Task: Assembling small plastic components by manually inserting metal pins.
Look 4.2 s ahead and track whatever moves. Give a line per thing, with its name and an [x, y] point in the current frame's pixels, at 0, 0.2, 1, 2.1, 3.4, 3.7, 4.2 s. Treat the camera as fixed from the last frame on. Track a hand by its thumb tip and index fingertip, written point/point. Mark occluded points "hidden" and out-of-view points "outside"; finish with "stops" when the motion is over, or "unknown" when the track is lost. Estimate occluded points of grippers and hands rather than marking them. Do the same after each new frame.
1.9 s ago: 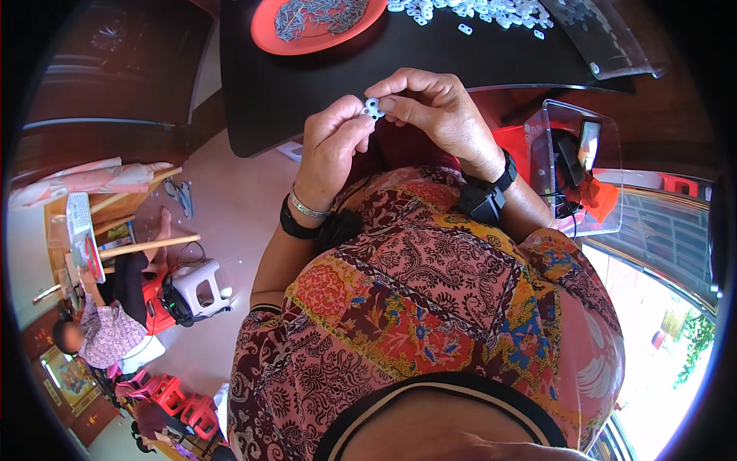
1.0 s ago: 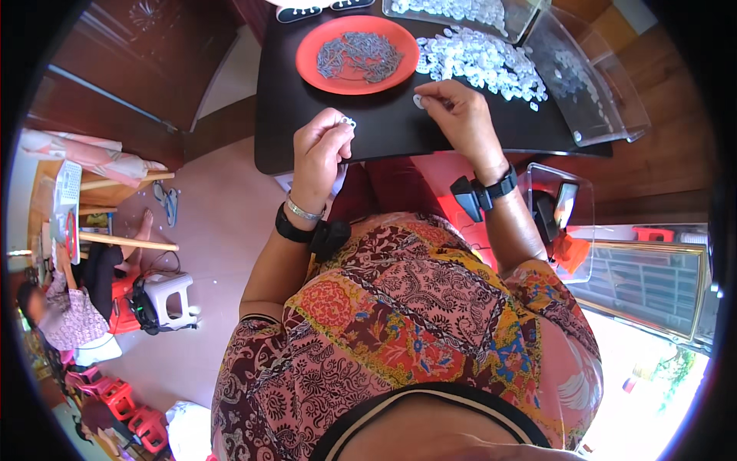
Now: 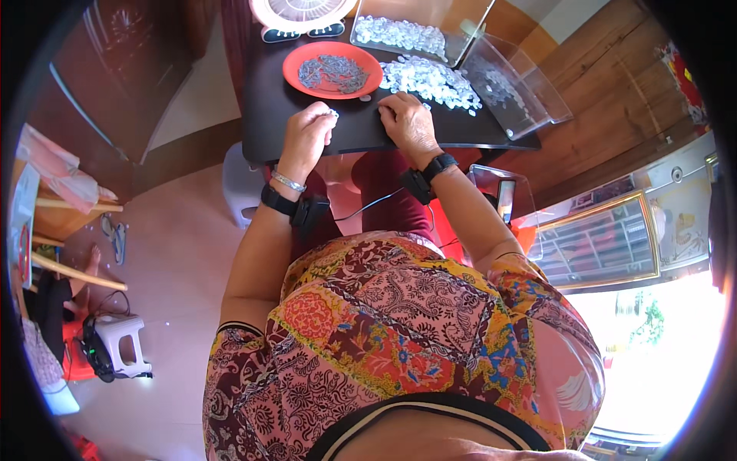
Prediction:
small white plastic piece: [333, 113] [342, 121] [293, 137] [308, 143] [202, 303] [206, 311] [215, 302]
left hand: [333, 116]/[333, 128] [340, 123]/[334, 133] [292, 138]/[287, 156] [311, 145]/[303, 153] [199, 307]/[209, 307] [205, 313]/[215, 316] [213, 304]/[222, 308]
right hand: [384, 109]/[384, 107] [389, 113]/[390, 111] [362, 126]/[365, 128] [376, 147]/[377, 140] [338, 102]/[340, 93] [321, 102]/[325, 102] [317, 105]/[319, 102]

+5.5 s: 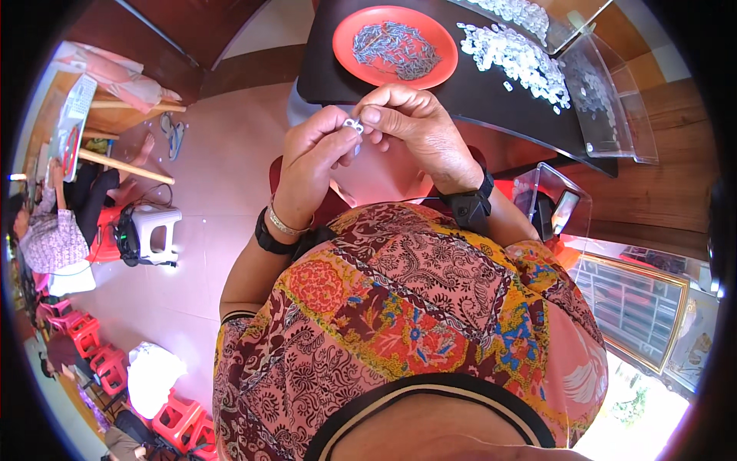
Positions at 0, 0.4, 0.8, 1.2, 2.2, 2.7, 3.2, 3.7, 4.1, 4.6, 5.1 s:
red plate of metal pins: [395, 46] [395, 46] [395, 46] [395, 46] [395, 46] [395, 46] [395, 46] [395, 46] [399, 22] stops
small white plastic piece: [354, 124] [356, 128] [357, 130] [355, 132] [355, 134] [356, 136] [354, 130] [353, 136] [346, 141] stops
right hand: [367, 112]/[358, 120] [371, 114]/[365, 121] [366, 122]/[364, 126] [368, 123]/[366, 127] [363, 130]/[363, 132] [365, 128]/[365, 132] [364, 128]/[364, 133] [376, 94]/[378, 87] [417, 64]/[424, 60] [443, 55]/[447, 52] [449, 61]/[449, 59]

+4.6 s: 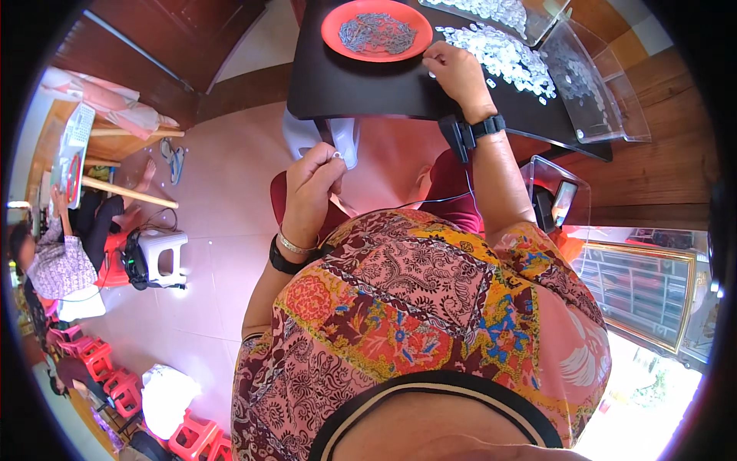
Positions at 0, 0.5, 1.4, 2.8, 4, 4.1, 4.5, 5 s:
small white plastic piece: [339, 156] [342, 154] [352, 152] [351, 153] [351, 150] stops
small white plastic piece: [432, 74] [431, 71] [376, 117] [357, 134] [357, 135] [356, 136] [355, 141] [354, 142]
left hand: [337, 160]/[339, 176] [342, 158]/[343, 176] [351, 160]/[349, 172] [349, 157]/[353, 171] [352, 157]/[351, 168] [351, 157]/[353, 168] [352, 157]/[354, 168] [347, 152]/[356, 163]
right hand: [425, 60]/[429, 58] [431, 66]/[432, 64] [384, 124]/[379, 109] [367, 130]/[362, 128] [367, 133]/[364, 129] unknown

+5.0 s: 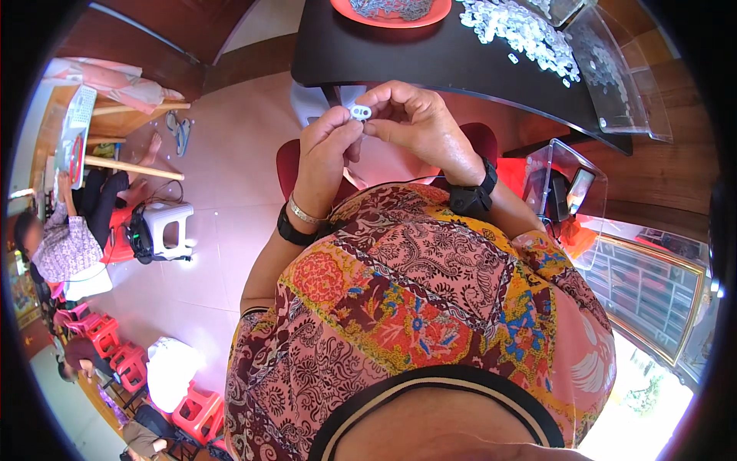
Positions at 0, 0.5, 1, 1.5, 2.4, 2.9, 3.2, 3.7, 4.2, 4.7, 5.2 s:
small white plastic piece: [359, 118] [361, 118] [360, 115] [363, 118] [360, 122] [359, 125] [361, 126] [365, 128] [403, 82] outside outside
small white plastic piece: [360, 112] [362, 114] [362, 112] [363, 115] [360, 119] [359, 124] [361, 125] [365, 126] [403, 81] outside outside
left hand: [354, 122]/[363, 135] [354, 122]/[365, 137] [353, 117]/[367, 130] [351, 113]/[359, 131] [349, 122]/[361, 140] [345, 124]/[354, 146] [349, 122]/[360, 146] [348, 122]/[362, 141] [388, 73]/[395, 93] outside outside
right hand: [366, 125]/[360, 109] [369, 128]/[362, 111] [367, 130]/[361, 110] [363, 133]/[360, 108] [362, 133]/[360, 117] [360, 138]/[359, 122] [362, 137]/[361, 126] [366, 140]/[360, 118] [397, 98]/[402, 72] outside outside

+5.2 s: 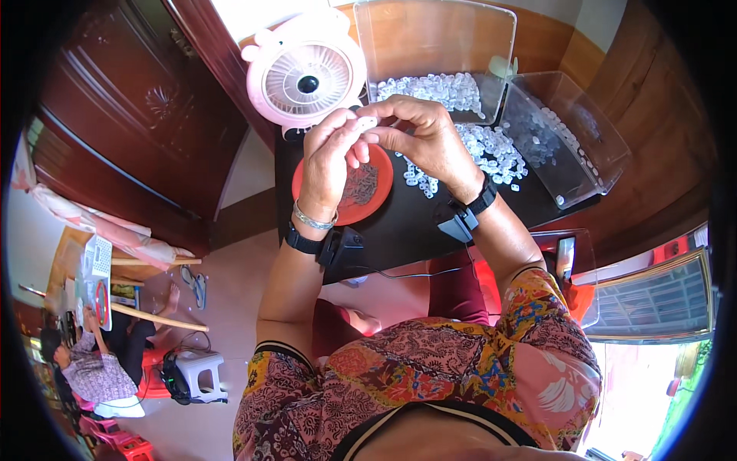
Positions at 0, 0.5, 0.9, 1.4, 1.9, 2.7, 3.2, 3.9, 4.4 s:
small white plastic piece: [367, 122] [560, 42] hidden hidden hidden hidden hidden hidden hidden
small white plastic piece: [367, 121] [560, 42] hidden hidden hidden hidden hidden hidden hidden
small white plastic piece: hidden hidden hidden hidden hidden [394, 157] [394, 153] [379, 137] [381, 143]
left hand: [354, 121]/[372, 125] [349, 132]/[361, 147] [368, 119]/[377, 133] [385, 144]/[388, 156] [384, 149]/[381, 157] [381, 148]/[378, 156] [381, 149]/[382, 159] [375, 143]/[374, 145] [384, 145]/[384, 155]
right hand: [371, 135]/[363, 117] [546, 48]/[551, 37] [457, 80]/[458, 72] [393, 154]/[392, 146] [401, 159]/[402, 152] [400, 155]/[399, 151] [399, 151]/[399, 147] [385, 137]/[381, 132] [386, 143]/[381, 138]

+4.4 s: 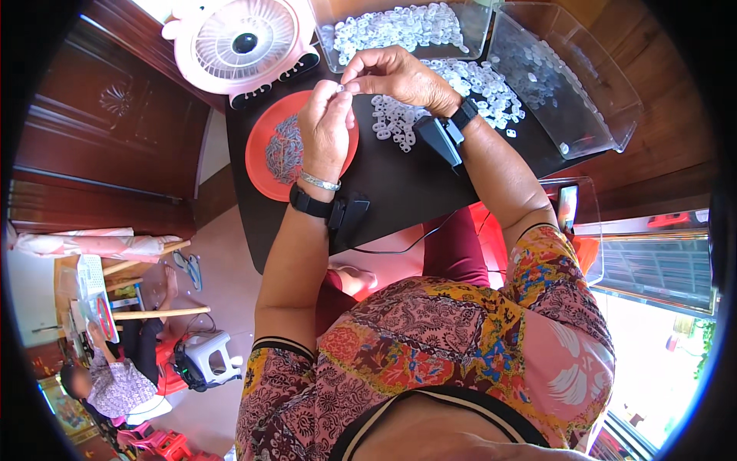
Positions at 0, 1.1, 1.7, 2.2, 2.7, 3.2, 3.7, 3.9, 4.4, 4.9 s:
red plate of metal pins: [291, 148] [348, 115] [353, 109] stops
small white plastic piece: [343, 89] [335, 76] [350, 77] [350, 79] [357, 82] [355, 82] [350, 80] [353, 78] [323, 47] [245, 254]
thin metal pin: hidden hidden [352, 70] [351, 73] [355, 76] [353, 78] [353, 74] [357, 72] [297, 152] [245, 247]
left hand: [347, 91]/[349, 102] [333, 74]/[338, 83] [347, 77]/[354, 86] [346, 79]/[354, 86] [353, 82]/[360, 89] [353, 83]/[357, 93] [349, 80]/[354, 89] [350, 79]/[354, 87] [318, 51]/[325, 64] [243, 254]/[252, 261]
right hand: [349, 89]/[343, 83] [362, 105]/[358, 98] [352, 61]/[350, 72] [349, 66]/[353, 84] [352, 68]/[361, 85] [350, 73]/[360, 85] [371, 41]/[377, 55] [369, 41]/[378, 48] [428, 61]/[427, 55] [438, 85]/[435, 75]

